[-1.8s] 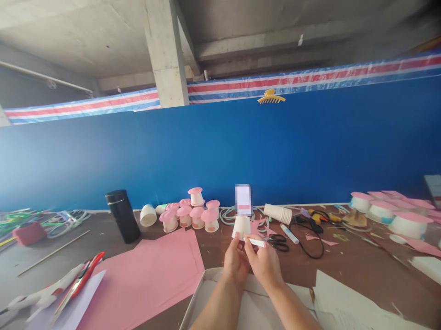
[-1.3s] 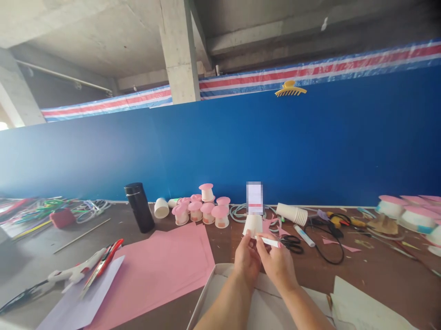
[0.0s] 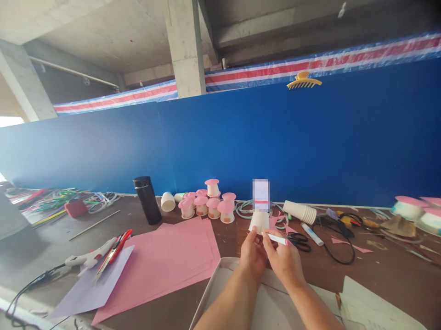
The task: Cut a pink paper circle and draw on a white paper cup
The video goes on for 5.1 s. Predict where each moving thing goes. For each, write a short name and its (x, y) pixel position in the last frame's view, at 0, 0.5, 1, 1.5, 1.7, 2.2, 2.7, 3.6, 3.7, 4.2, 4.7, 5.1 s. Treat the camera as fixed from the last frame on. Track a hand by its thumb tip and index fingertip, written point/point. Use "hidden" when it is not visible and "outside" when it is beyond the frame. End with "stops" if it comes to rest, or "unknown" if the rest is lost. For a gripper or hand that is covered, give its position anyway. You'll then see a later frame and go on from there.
white marker with pink end: (276, 239) (276, 239) (277, 239) (277, 239) (277, 239) (283, 239) (291, 238) stops
left hand: (257, 227)/(260, 230) (257, 227)/(260, 229) (258, 229)/(259, 229) (259, 231)/(258, 231) (260, 231)/(259, 232) (261, 231)/(261, 229) stops
right hand: (266, 235)/(263, 232) (266, 234)/(263, 233) (267, 234)/(264, 232) (267, 235)/(264, 231) (267, 235)/(264, 232) (271, 232)/(269, 229) (276, 229)/(275, 227) stops

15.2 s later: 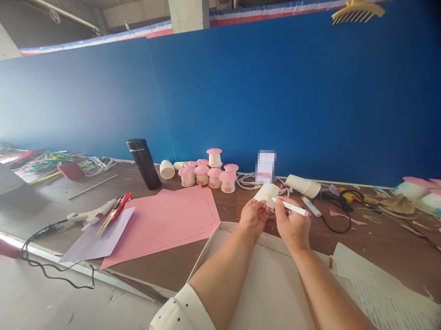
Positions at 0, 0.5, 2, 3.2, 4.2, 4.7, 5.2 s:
white paper cup: (267, 194) (267, 194) (265, 193) (259, 190) (270, 190) stops
white marker with pink end: (292, 207) (292, 207) (289, 208) (293, 209) (300, 213) stops
left hand: (266, 200)/(259, 201) (267, 199)/(259, 200) (265, 199)/(260, 198) (260, 197)/(255, 196) (267, 198)/(268, 197) stops

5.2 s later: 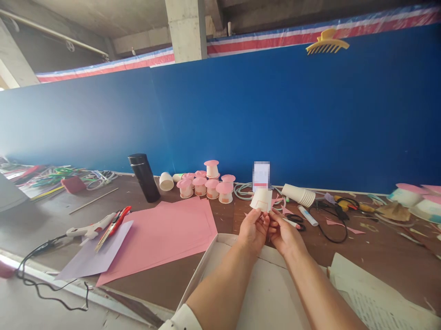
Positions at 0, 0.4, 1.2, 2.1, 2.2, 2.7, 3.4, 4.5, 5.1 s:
white marker with pink end: (292, 224) (292, 223) (291, 217) (285, 219) (283, 219) (279, 218) (277, 219) (292, 218) (284, 217)
left hand: (259, 209)/(260, 210) (261, 210)/(262, 213) (258, 209)/(257, 209) (263, 208)/(264, 209) (264, 209)/(266, 209) (267, 212)/(269, 212) (267, 213)/(270, 213) (256, 208)/(255, 206) (259, 209)/(259, 208)
right hand: (268, 210)/(273, 209) (268, 211)/(273, 209) (280, 208)/(280, 202) (271, 210)/(270, 208) (270, 211)/(269, 209) (267, 212)/(266, 210) (266, 212)/(265, 211) (276, 208)/(277, 205) (271, 210)/(271, 207)

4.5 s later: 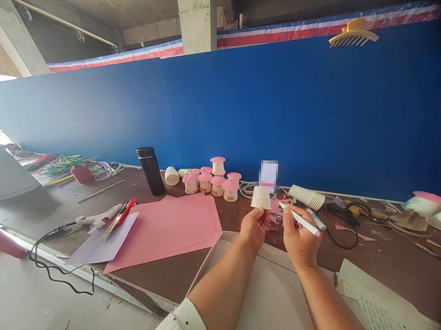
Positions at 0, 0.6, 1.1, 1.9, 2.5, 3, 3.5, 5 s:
white marker with pink end: (302, 221) (293, 219) stops
left hand: (263, 208)/(263, 206) (266, 209)/(267, 208) (269, 210)/(271, 209) stops

